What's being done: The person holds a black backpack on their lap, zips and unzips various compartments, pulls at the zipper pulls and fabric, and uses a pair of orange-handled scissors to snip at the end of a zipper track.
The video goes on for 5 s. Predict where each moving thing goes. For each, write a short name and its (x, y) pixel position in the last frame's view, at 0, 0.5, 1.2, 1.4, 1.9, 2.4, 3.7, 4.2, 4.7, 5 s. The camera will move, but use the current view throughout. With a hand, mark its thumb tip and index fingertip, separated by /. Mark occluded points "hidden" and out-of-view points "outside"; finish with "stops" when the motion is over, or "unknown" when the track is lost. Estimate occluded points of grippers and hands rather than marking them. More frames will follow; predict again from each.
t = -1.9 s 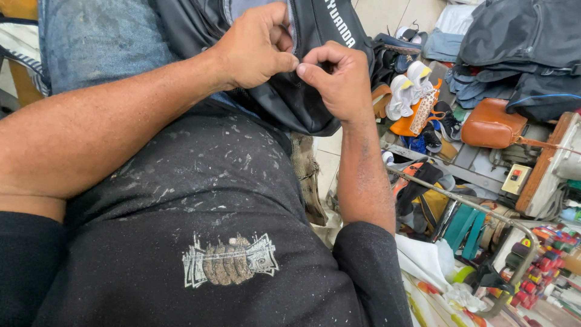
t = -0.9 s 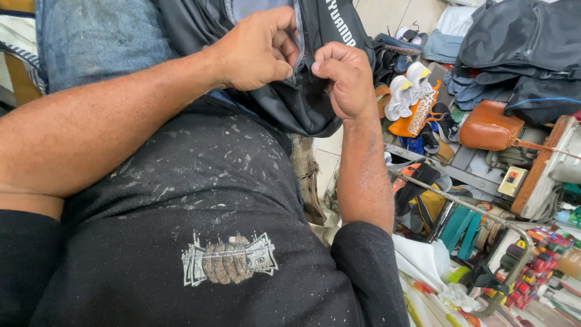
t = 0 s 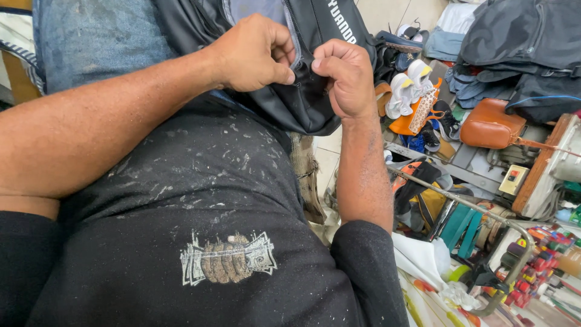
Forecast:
black backpack: (287, 32) (286, 32) (285, 30) (285, 29) outside (280, 27) (254, 8) outside outside outside
orange-handled scissors: hidden hidden hidden hidden hidden hidden hidden hidden outside (338, 63)
left hand: (292, 80)/(291, 67) (290, 86)/(281, 77) (290, 75)/(284, 67) (289, 70)/(286, 65) (300, 59)/(286, 59) (285, 57)/(284, 52) (300, 65)/(296, 60) (282, 75)/(282, 70) (280, 39)/(270, 30) (289, 33)/(279, 21)
right hand: (315, 65)/(318, 67) (312, 67)/(314, 68) (302, 69)/(308, 75) (301, 67)/(307, 74) (304, 40)/(313, 23) (328, 45)/(332, 26) outside unknown

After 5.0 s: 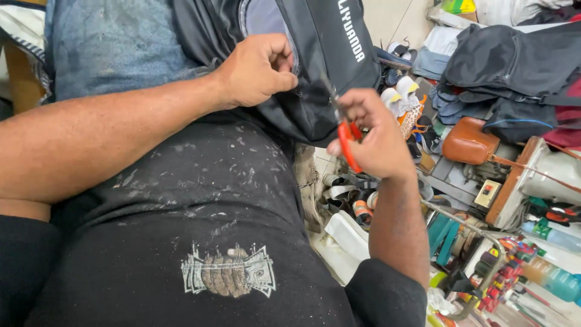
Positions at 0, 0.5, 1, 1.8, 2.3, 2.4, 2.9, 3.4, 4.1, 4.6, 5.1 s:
black backpack: (286, 41) (292, 46) (293, 46) (289, 46) (288, 45) (284, 46) (282, 50) (281, 49) (279, 27) (269, 44) (263, 16)
orange-handled scissors: (341, 120) (331, 121) (329, 120) (326, 108) (354, 93) (390, 72) (322, 69) (319, 68) (323, 66) hidden hidden
left hand: (295, 81)/(287, 73) (292, 90)/(293, 79) (288, 90)/(293, 77) (288, 97)/(296, 81) (286, 98)/(290, 76) (284, 97)/(284, 74) (281, 82)/(284, 68) (285, 71)/(284, 77) (290, 69)/(284, 60) (269, 81)/(260, 73) (258, 65)/(262, 54)
right hand: (327, 148)/(341, 107) (322, 152)/(332, 125) (321, 152)/(333, 124) (324, 130)/(322, 111) (345, 122)/(348, 96) (364, 103)/(365, 77) (304, 76)/(319, 63) (298, 81)/(314, 67) (303, 66)/(321, 42) unknown

